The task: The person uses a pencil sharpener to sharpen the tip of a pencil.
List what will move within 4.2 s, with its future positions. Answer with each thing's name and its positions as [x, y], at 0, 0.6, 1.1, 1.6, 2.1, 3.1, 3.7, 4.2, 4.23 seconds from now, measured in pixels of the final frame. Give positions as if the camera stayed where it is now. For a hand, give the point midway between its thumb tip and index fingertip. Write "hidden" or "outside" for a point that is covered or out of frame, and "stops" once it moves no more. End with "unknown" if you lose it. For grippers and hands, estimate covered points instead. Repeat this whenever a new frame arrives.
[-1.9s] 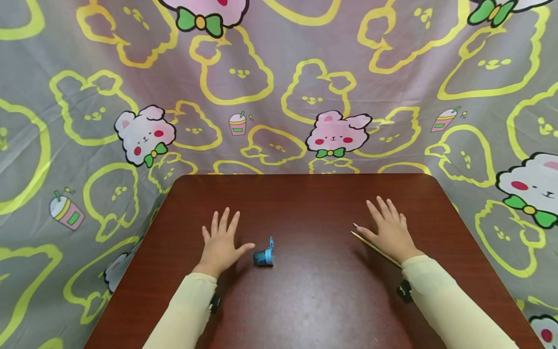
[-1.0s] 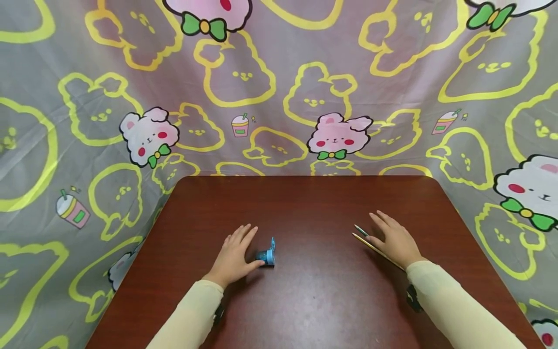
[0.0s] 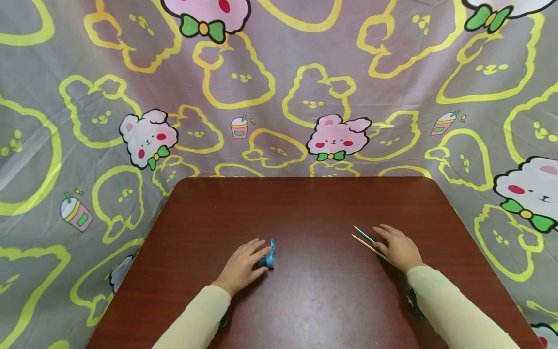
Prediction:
blue pencil sharpener with flip lid: [267, 260] [268, 259] [267, 259] [267, 258] [268, 258] [269, 257] [267, 249] [268, 244] [268, 243]
blue striped pencil: [374, 241] [374, 241] [374, 241] [374, 241] [373, 240] [377, 236] [375, 230] [372, 227] [371, 226]
left hand: [269, 259] [270, 260] [270, 260] [269, 260] [271, 262] [271, 259] [269, 252] stops
right hand: [375, 237] [378, 239] [380, 245] [379, 248] [379, 247] [383, 242] [381, 236] [378, 232] [377, 232]

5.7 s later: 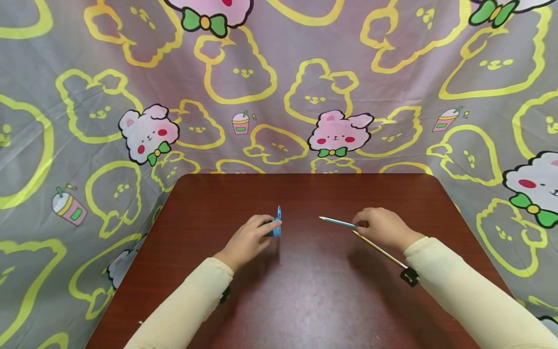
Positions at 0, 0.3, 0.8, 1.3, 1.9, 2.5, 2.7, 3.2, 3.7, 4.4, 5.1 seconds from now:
blue pencil sharpener with flip lid: [275, 228] [278, 227] [281, 223] [285, 224] [289, 226] [291, 227] [292, 229] [292, 231] [290, 229] [286, 227] [285, 227]
blue striped pencil: [346, 224] [343, 222] [337, 220] [329, 223] [325, 227] [319, 228] [318, 229] [318, 231] [315, 228] [313, 225] [311, 223]
left hand: [276, 231] [278, 230] [282, 228] [285, 228] [290, 230] [292, 232] [293, 233] [294, 236] [291, 233] [289, 231] [287, 230]
right hand: [357, 230] [353, 227] [348, 223] [340, 226] [335, 230] [331, 232] [330, 232] [327, 234] [324, 230] [321, 229] [330, 221]

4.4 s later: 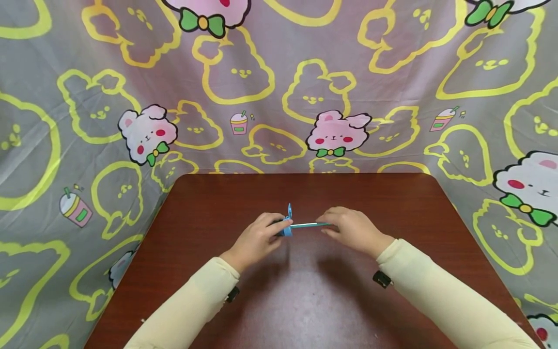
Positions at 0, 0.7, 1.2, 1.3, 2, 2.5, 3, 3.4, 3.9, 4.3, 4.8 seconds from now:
blue striped pencil: [311, 225] [310, 223] [311, 225] [310, 225] [315, 236] [312, 228] [311, 224] [313, 228] [315, 236] [311, 229] [312, 229]
right hand: [319, 228] [329, 220] [331, 221] [331, 222] [332, 240] [326, 228] [329, 222] [330, 227] [330, 240] [324, 232] [329, 226]

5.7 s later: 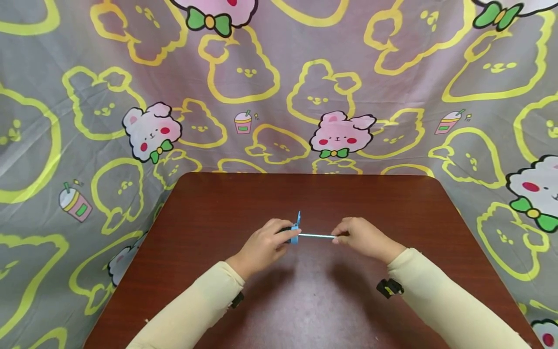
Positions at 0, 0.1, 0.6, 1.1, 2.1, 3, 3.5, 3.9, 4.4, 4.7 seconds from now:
blue striped pencil: [319, 236] [318, 232] [316, 225] [315, 233] [319, 233] [317, 234] [320, 241] [319, 232] [317, 225] [316, 230]
right hand: [332, 242] [329, 237] [328, 224] [331, 233] [327, 229] [334, 234] [333, 248] [328, 228] [333, 224] [332, 230]

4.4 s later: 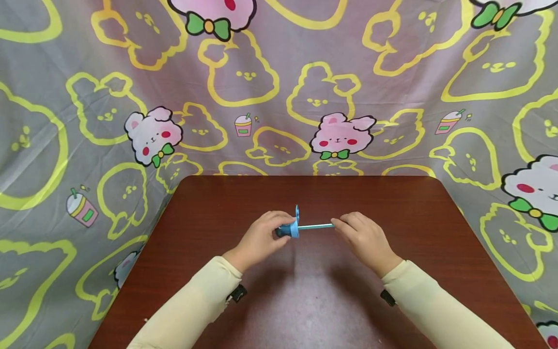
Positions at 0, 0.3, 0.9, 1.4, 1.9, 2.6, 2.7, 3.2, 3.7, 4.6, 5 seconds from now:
right hand: [334, 225] [333, 232] [331, 242] [330, 226] [335, 233] [333, 242] [332, 238] [327, 227] [331, 235] [328, 231] [327, 225]

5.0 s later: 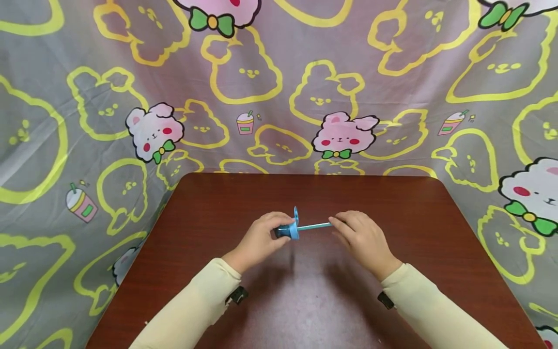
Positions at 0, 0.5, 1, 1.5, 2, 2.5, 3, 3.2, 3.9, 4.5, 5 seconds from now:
blue striped pencil: [317, 226] [318, 236] [321, 242] [318, 233] [319, 234] [319, 239] [321, 237] [320, 235] [317, 234] [318, 233] [317, 228]
left hand: [292, 232] [294, 237] [298, 242] [294, 235] [294, 235] [295, 240] [295, 238] [296, 237] [292, 235] [294, 234] [291, 230]
right hand: [330, 225] [330, 240] [332, 249] [329, 230] [335, 233] [331, 244] [330, 237] [328, 230] [331, 234] [329, 237] [330, 226]

